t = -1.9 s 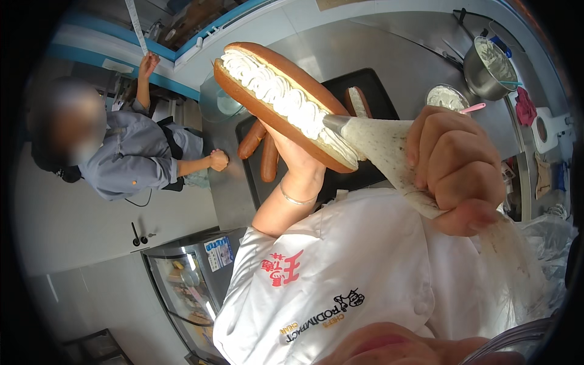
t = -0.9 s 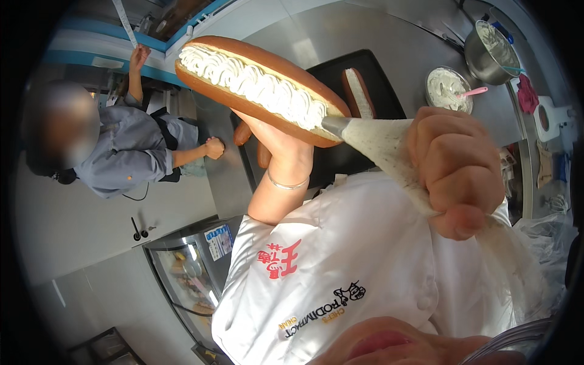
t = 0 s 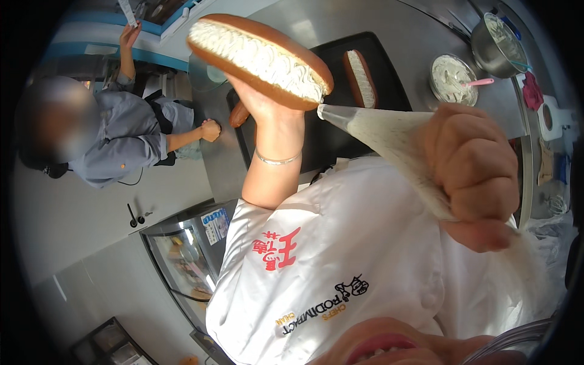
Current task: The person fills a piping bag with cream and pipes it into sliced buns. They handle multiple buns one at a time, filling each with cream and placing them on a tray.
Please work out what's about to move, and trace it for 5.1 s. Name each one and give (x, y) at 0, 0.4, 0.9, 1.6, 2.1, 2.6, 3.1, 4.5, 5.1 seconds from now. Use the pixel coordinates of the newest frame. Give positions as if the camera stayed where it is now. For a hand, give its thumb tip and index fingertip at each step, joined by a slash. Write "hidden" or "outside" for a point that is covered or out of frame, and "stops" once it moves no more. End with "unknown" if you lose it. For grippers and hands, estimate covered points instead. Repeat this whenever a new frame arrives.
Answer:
long split bun: (261, 60) (310, 89) (316, 89) (316, 89) (316, 89) (316, 89) (316, 89) hidden hidden
long split bun: (265, 123) (265, 123) (265, 123) (265, 123) (265, 123) (266, 119) (267, 122) (276, 93) (272, 102)
clear plastic piping bag: (427, 162) (479, 138) (481, 141) (527, 149) (500, 145) (484, 89) (430, 187) (349, 93) (329, 85)
left hand: (226, 57)/(248, 38) (287, 79)/(318, 73) (317, 140)/(338, 143) (505, 146)/(507, 124) (520, 176)/(521, 169) (268, 138)/(249, 136) (272, 124)/(258, 118) (258, 94)/(257, 74) (278, 94)/(244, 69)
right hand: (494, 258)/(461, 195) (529, 122)/(500, 143) (517, 116)/(495, 139) (504, 165)/(481, 164) (472, 116)/(443, 102) (481, 52)/(471, 77) (395, 138)/(386, 157) (283, 115)/(282, 95) (264, 109)/(265, 84)

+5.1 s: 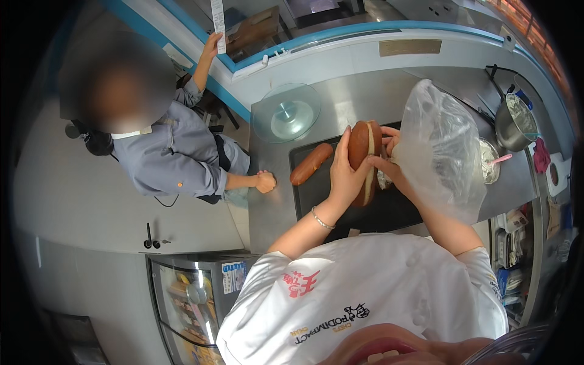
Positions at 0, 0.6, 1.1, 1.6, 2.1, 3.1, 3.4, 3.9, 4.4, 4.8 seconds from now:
long split bun: (364, 162) (342, 170) (306, 138) (302, 127) (303, 125) (298, 121) (301, 123) (306, 126) (297, 124) (278, 117)
clear plastic piping bag: (425, 155) (414, 141) (392, 115) (382, 102) (386, 102) (389, 121) (389, 117) (385, 117) (401, 103) (461, 68)
left hand: (369, 156)/(346, 127) (358, 158)/(347, 135) (332, 141)/(346, 133) (331, 138)/(348, 133) (333, 136)/(350, 132) (324, 132)/(338, 128) (329, 134)/(343, 130) (333, 136)/(356, 136) (318, 131)/(337, 127) (305, 118)/(326, 117)
right hand: (370, 164)/(377, 144) (367, 162)/(372, 145) (354, 141)/(361, 129) (349, 134)/(357, 125) (351, 132)/(358, 122) (351, 142)/(358, 135) (354, 144)/(363, 139) (355, 144)/(363, 140) (366, 116)/(369, 117) (468, 53)/(454, 39)

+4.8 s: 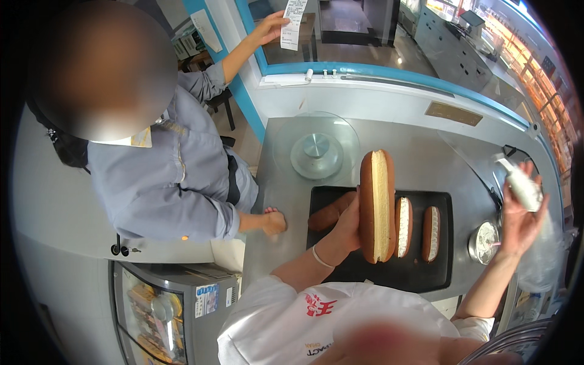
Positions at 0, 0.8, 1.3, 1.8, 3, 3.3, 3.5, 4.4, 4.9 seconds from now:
long split bun: (378, 206) (426, 257) (432, 268) (429, 255) (418, 225) (422, 227) (419, 226) (434, 252) (440, 259)
clear plastic piping bag: (532, 205) (519, 306) (511, 318) (507, 316) (491, 336) (494, 335) (493, 338) (535, 283) (524, 315)
left hand: (368, 186)/(388, 189) (415, 237)/(440, 240) (423, 248)/(449, 253) (422, 234)/(445, 240) (406, 202)/(433, 209) (410, 205)/(436, 211) (406, 204)/(434, 210) (426, 235)/(446, 228) (428, 245)/(452, 241)
right hand: (544, 198)/(538, 176) (527, 288)/(498, 285) (521, 292)/(494, 284) (514, 292)/(483, 292) (487, 322)/(469, 314) (488, 318)/(471, 311) (487, 326)/(470, 315) (553, 257)/(527, 266) (537, 301)/(509, 287)

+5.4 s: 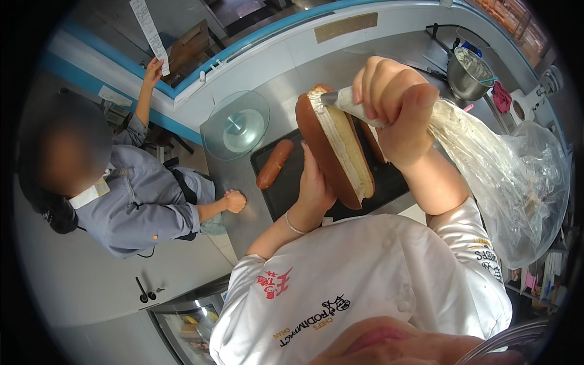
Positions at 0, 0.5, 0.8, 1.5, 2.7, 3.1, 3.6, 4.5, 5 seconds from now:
long split bun: (335, 146) (330, 145) (329, 145) (324, 146) (304, 141) (305, 146) (323, 165) (316, 157) (318, 169)
clear plastic piping bag: (452, 136) (437, 161) (436, 165) (443, 188) (424, 220) (481, 96) (375, 176) (360, 187) (391, 219)
left hand: (305, 141)/(340, 126) (302, 142)/(332, 124) (302, 143)/(332, 125) (295, 141)/(326, 121) (282, 139)/(306, 120) (282, 139)/(310, 128) (294, 150)/(327, 137) (287, 146)/(320, 130) (301, 159)/(319, 154)
right hand: (431, 90)/(389, 116) (411, 137)/(384, 138) (378, 134)/(378, 134) (363, 158)/(375, 156) (347, 201)/(367, 183) (498, 56)/(466, 58) (370, 114)/(363, 148) (342, 137)/(348, 155) (404, 141)/(402, 166)

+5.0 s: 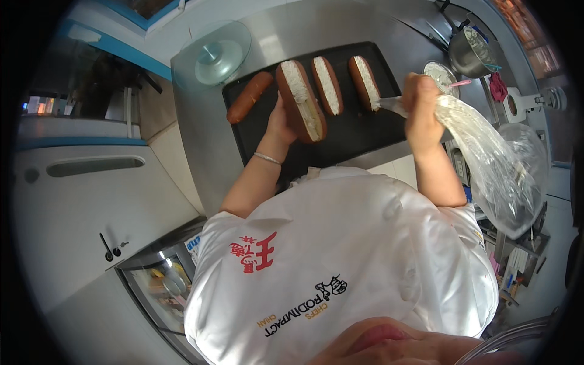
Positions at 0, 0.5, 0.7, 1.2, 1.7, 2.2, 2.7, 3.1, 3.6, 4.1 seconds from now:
long split bun: (301, 101) (293, 123) (290, 132) stops
clear plastic piping bag: (465, 130) (461, 149) (473, 131) (458, 99) (487, 114) (466, 85) stops
small steel bowl of cream: (441, 80) (441, 80) (441, 80) (441, 80) (441, 80) (435, 91) (433, 97) (436, 105) (438, 105) (441, 105)
pink spatula: (460, 83) (460, 83) (460, 83) (460, 83) (460, 83) (455, 93) (466, 105) (457, 98) (472, 96) (471, 111)
left hand: (281, 91)/(303, 88) (269, 119)/(291, 121) (269, 128)/(278, 129) (427, 127)/(423, 109) (428, 112)/(424, 112) (416, 107)/(413, 108) (414, 117)/(409, 115) (411, 118)/(408, 115) (414, 109)/(413, 105) (416, 114)/(416, 111)
right hand: (422, 75)/(410, 105) (437, 108)/(430, 135) (413, 113)/(415, 132) (426, 133)/(432, 140) (463, 129)/(465, 128) (457, 93)/(457, 92) (458, 106)/(456, 102) (444, 102)/(438, 96) (458, 102)/(451, 96) (451, 112)/(446, 106)

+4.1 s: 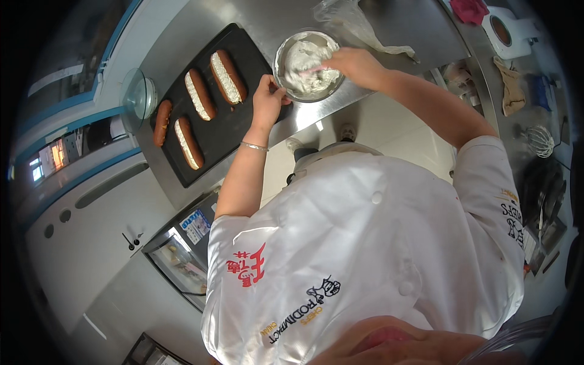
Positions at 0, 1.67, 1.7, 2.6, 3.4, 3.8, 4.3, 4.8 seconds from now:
clear plastic piping bag: (358, 25) (358, 25) (358, 25) (464, 60) (473, 71) (457, 31) (330, 56) (214, 57)
small steel bowl of cream: (308, 67) (296, 49) (295, 48) (290, 42) stops
pink spatula: (315, 69) (332, 61) (343, 50) stops
left hand: (283, 89)/(279, 87) (275, 73)/(273, 72) (273, 72)/(271, 69) (439, 95)/(449, 88) (421, 14)/(444, 21) (479, 121)/(494, 66) (411, 32)/outside (231, 2)/(195, 8)
right hand: (341, 65)/(326, 61) (355, 59)/(355, 52) (357, 51)/(358, 44) (533, 112)/(525, 88) (522, 88)/(513, 81) unknown

